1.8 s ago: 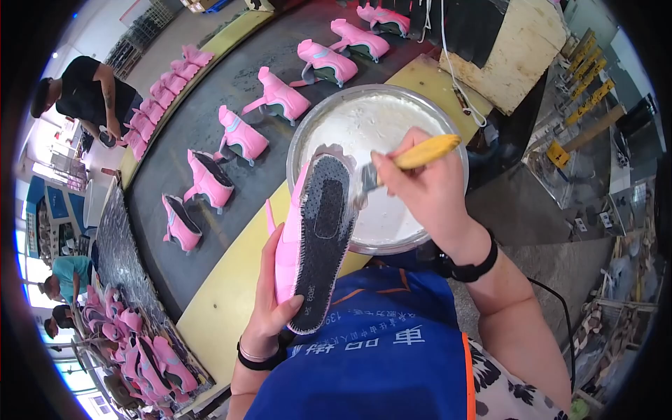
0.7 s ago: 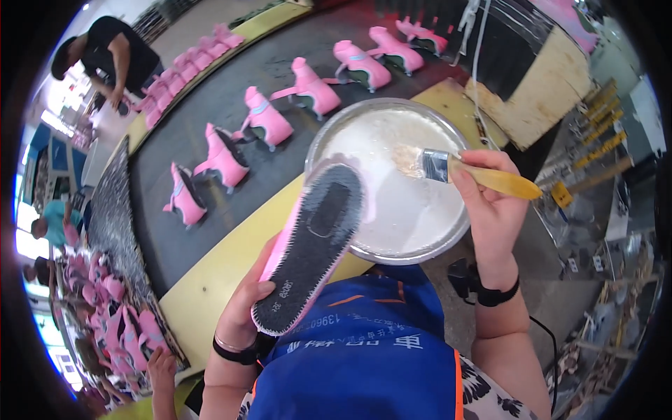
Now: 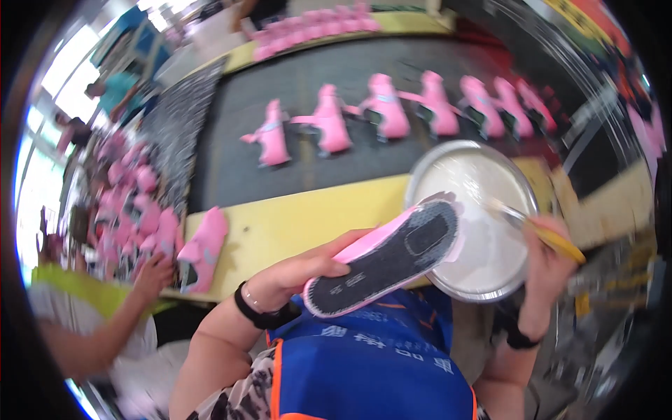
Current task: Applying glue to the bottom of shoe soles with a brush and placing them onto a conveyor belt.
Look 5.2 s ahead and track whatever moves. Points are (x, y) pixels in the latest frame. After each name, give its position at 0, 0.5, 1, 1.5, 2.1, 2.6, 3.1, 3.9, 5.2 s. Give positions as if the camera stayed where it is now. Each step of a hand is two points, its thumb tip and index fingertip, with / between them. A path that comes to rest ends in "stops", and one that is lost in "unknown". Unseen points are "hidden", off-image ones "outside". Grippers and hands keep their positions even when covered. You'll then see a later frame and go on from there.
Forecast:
glue brush with yellow handle: (528, 225) (561, 234) (568, 232) (555, 220) (540, 224) (536, 243) (503, 241) (505, 248) (507, 254)
pink shoe with dark sole: (384, 255) (229, 154) (242, 145) (251, 142) stops
pink shoe with blue stripe: (203, 249) (203, 249) (203, 249) (203, 249) (264, 235) (290, 230) (347, 236) (445, 266) (425, 259)
left hand: (348, 266)/(379, 233) (235, 161)/(215, 150) (251, 157)/(226, 149) (267, 238)/(233, 209) (286, 262)/(256, 245) (296, 258)/(258, 219) (318, 263)/(328, 234) (409, 276)/(426, 255) (384, 289)/(400, 236)
right hand: (526, 229)/(532, 222) (574, 239)/(576, 233) (564, 239)/(578, 231) (563, 224)/(561, 219) (553, 222)/(550, 211) (541, 236)/(539, 229) (490, 240)/(496, 239) (488, 253)/(496, 244) (495, 237)/(501, 247)

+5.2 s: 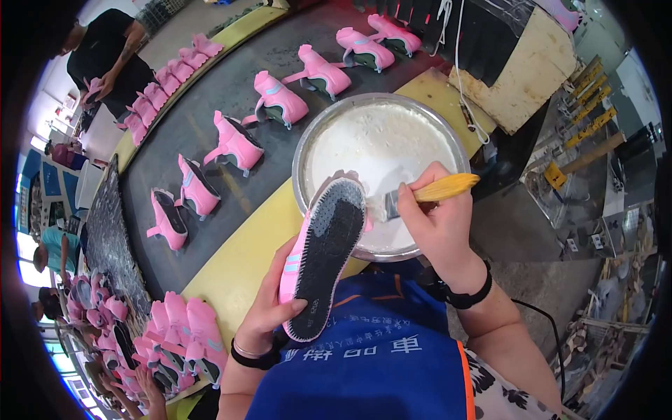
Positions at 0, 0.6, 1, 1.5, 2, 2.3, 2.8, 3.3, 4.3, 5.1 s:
glue brush with yellow handle: (420, 195) (402, 223) (372, 248) (394, 168) (373, 198) (369, 229) (467, 160) (493, 160) (461, 163) (467, 188)
pink shoe with blue stripe: (323, 257) (309, 246) (300, 247) (312, 261) (318, 274) (312, 280) (201, 238) (160, 243) (166, 229) (166, 229)
pink shoe with dark sole: hidden hidden hidden hidden hidden hidden hidden (117, 148) (117, 148) (156, 256)
pink shoe with blue stripe: (207, 338) (207, 338) (207, 338) (207, 338) (207, 338) (207, 338) (207, 338) (207, 338) (207, 327) (201, 326)
left hand: (304, 304)/(308, 237) (300, 298)/(290, 229) (291, 299)/(282, 230) (293, 317)/(290, 242) (289, 326)/(299, 255) (275, 326)/(300, 260) (172, 267)/(203, 239) (160, 242)/(142, 251) (232, 337)/(200, 326) (146, 266)/(139, 277)
right hand: (395, 186)/(408, 192) (374, 212)/(391, 218) (349, 245)/(366, 247) (361, 168)/(386, 181) (338, 198)/(367, 208) (336, 225)/(352, 218) (460, 152)/(465, 154) (491, 146)/(496, 158) (465, 152)/(467, 158) (461, 168)/(471, 185)

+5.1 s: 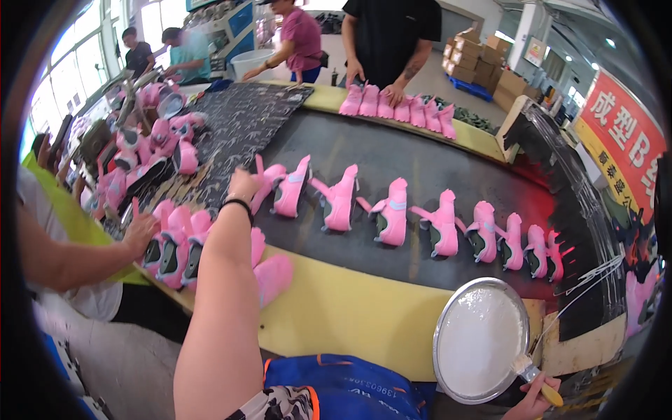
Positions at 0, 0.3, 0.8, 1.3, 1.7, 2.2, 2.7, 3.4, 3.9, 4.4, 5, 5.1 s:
glue brush with yellow handle: (537, 380) (537, 382) (524, 376) (517, 374) (515, 369) (499, 357) (512, 374) (509, 369) (514, 365) (516, 362) (516, 372) (519, 362)
pink shoe with dark sole: (265, 185) (262, 185) (268, 174) (344, 313) (363, 312) (403, 346) (418, 367) (417, 370) (415, 365) (416, 352) (418, 337) (418, 342)
left hand: (257, 182)/(238, 175) (262, 201)/(241, 188) (273, 174)/(270, 179) (328, 316)/(309, 302) (356, 338)/(352, 291) (418, 362)/(420, 336) (461, 365)/(452, 363) (455, 367)/(447, 367) (442, 377)/(442, 357) (427, 378)/(441, 336) (437, 366)/(440, 325) (435, 369)/(440, 327)
right hand: (544, 370)/(538, 380) (543, 372)/(537, 381) (527, 370)/(526, 371) (523, 373)/(521, 366) (516, 363)/(518, 358) (493, 356)/(498, 356) (503, 371)/(515, 365) (497, 368)/(507, 363) (509, 357)/(512, 361) (514, 350)/(514, 357) (513, 357)/(512, 364) (514, 351)/(514, 356)

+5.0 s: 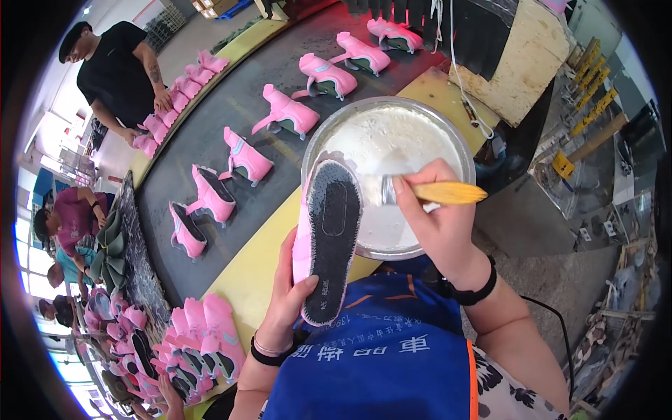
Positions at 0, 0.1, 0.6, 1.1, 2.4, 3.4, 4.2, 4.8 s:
glue brush with yellow handle: (423, 192) (413, 179) (392, 233) (401, 176) (379, 192) (459, 181) (437, 187) (433, 192)
pink shoe with dark sole: (329, 239) (332, 243) (323, 239) (326, 251) (322, 281) (173, 251) (184, 235) (184, 235)
pink shoe with blue stripe: (223, 335) (223, 335) (223, 335) (223, 335) (223, 335) (223, 335) (223, 335) (272, 296)
left hand: (318, 278)/(307, 226) (318, 282)/(308, 228) (309, 281)/(302, 228) (305, 296)/(301, 237) (289, 326)/(307, 268) (167, 251)/(164, 251) (214, 277)/(202, 289) (284, 312)/(264, 302)
right hand: (393, 185)/(405, 190) (386, 176)/(399, 180) (366, 229)/(384, 229) (373, 172)/(389, 178) (353, 195)/(369, 197) (448, 174)/(455, 178) (429, 180)/(436, 182) (426, 186)/(433, 185)

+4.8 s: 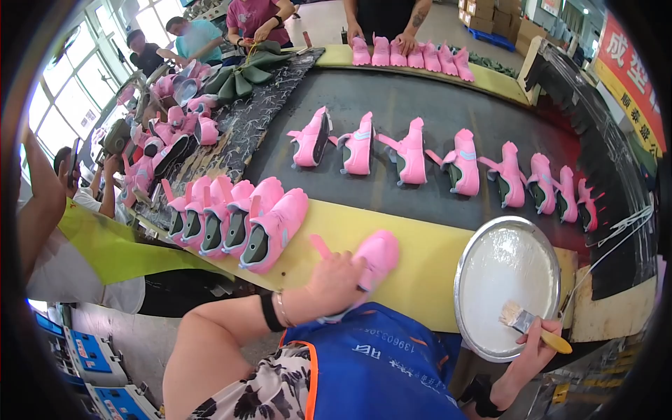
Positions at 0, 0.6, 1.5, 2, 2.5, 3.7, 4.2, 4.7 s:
glue brush with yellow handle: (536, 329) (538, 324) (530, 312) (562, 326) (546, 317) (541, 322) (539, 324) (531, 321)
pink shoe with blue stripe: (362, 268) (350, 246) (461, 304) (473, 311) (478, 302) (480, 325) (484, 321) (482, 304)
left hand: (356, 287)/(352, 264) (348, 276)/(319, 226) (429, 312)/(440, 285) (440, 322)/(457, 294) (451, 308)/(463, 291) (445, 327)/(461, 305) (449, 328)/(464, 297) (447, 325)/(463, 274)
right hand: (537, 322)/(540, 325) (537, 316)/(540, 317) (521, 310)/(529, 307) (554, 316)/(559, 313) (538, 312)/(547, 307) (534, 311)/(537, 315) (536, 309)/(536, 317) (527, 307)/(527, 316)

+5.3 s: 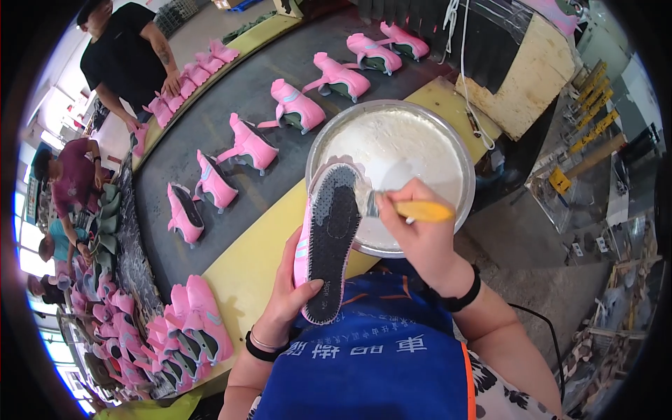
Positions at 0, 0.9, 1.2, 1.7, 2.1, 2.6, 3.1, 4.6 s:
glue brush with yellow handle: (402, 208) (408, 202) (414, 186) (366, 237) (427, 164) (468, 163) (467, 163) (457, 183)
pink shoe with blue stripe: (328, 240) (326, 241) (334, 241) (329, 251) (289, 251) (165, 235) (180, 228) (184, 228)
pink shoe with strap: (140, 139) (140, 139) (140, 139) (140, 139) (140, 139) (140, 139) (140, 139) (163, 257)
left hand: (322, 282)/(311, 226) (319, 285)/(312, 226) (328, 284)/(311, 224) (316, 291)/(304, 233) (264, 287)/(271, 245) (160, 232)/(162, 232) (182, 230)/(165, 236) (152, 259)/(156, 263)
right hand: (381, 202)/(394, 205) (389, 186)/(403, 196) (383, 184)/(399, 190) (342, 240)/(358, 238) (409, 160)/(417, 161) (461, 154)/(466, 160) (458, 154)/(464, 160) (439, 174)/(449, 173)

